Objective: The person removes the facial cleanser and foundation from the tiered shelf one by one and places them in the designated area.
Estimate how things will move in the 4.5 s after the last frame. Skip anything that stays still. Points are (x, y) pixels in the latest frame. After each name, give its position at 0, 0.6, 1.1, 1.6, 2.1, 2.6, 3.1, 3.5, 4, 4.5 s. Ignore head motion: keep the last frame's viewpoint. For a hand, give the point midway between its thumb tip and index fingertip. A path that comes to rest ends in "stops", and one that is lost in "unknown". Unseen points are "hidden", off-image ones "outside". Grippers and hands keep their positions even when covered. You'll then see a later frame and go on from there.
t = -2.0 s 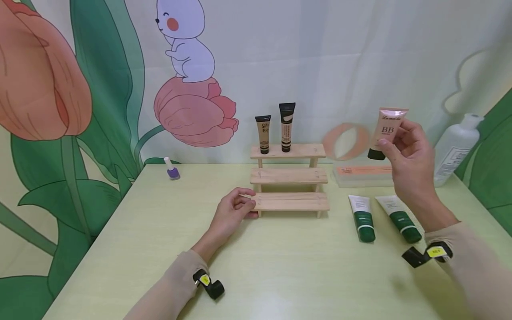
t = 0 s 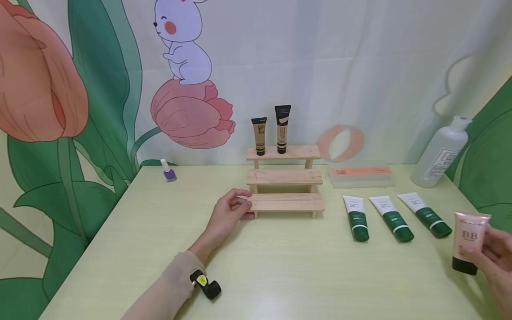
pink BB cream tube: (470, 242) (482, 272) (473, 276) (464, 278) stops
right hand: (452, 229) (462, 252) (456, 253) (449, 251) (458, 256) unknown

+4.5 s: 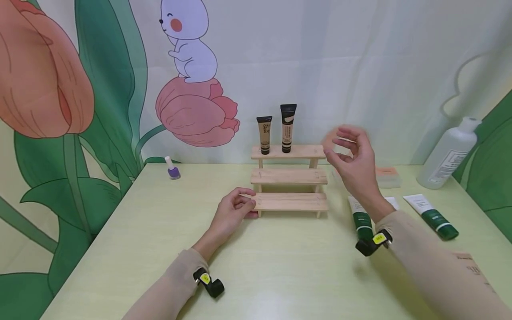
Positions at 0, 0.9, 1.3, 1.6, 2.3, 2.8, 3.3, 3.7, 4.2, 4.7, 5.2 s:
black and beige foundation tube: (287, 128) (287, 128) (287, 128) (287, 128) (301, 126) (324, 123) (346, 130) (373, 136) (412, 149) (426, 181) (431, 212)
right hand: (326, 141) (293, 132) (286, 132) (285, 133) (296, 131) (316, 128) (336, 135) (361, 141) (397, 155) (409, 183) (416, 211)

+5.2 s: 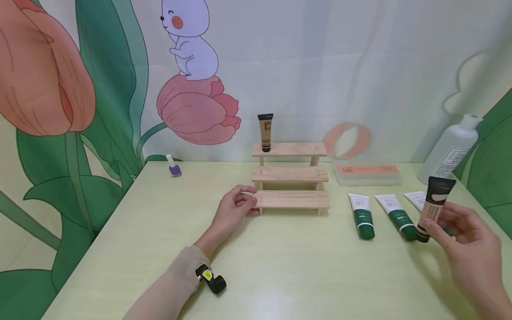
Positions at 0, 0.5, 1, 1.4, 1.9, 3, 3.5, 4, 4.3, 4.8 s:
black and beige foundation tube: (432, 209) (432, 234) (436, 259) (432, 265) (429, 273) stops
right hand: (416, 208) (416, 230) (420, 250) (421, 255) (420, 259) (395, 201) (332, 152) (294, 131) (280, 130) (268, 131)

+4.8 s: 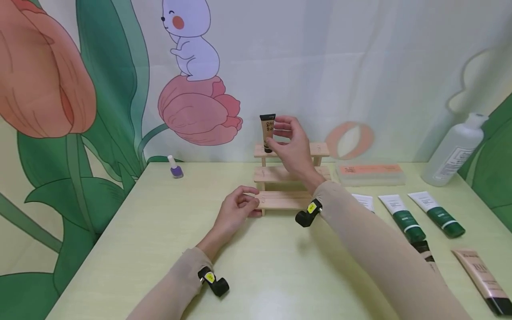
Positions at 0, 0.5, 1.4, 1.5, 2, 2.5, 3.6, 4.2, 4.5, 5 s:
small tan foundation tube: (268, 132) (268, 133) (297, 126) (303, 124) (335, 119) (371, 117) (390, 182) (391, 232) (385, 253) (383, 264)
right hand: (270, 131) (267, 134) (293, 126) (299, 125) (328, 119) (360, 118) (378, 181) (380, 222) (375, 240) (372, 249)

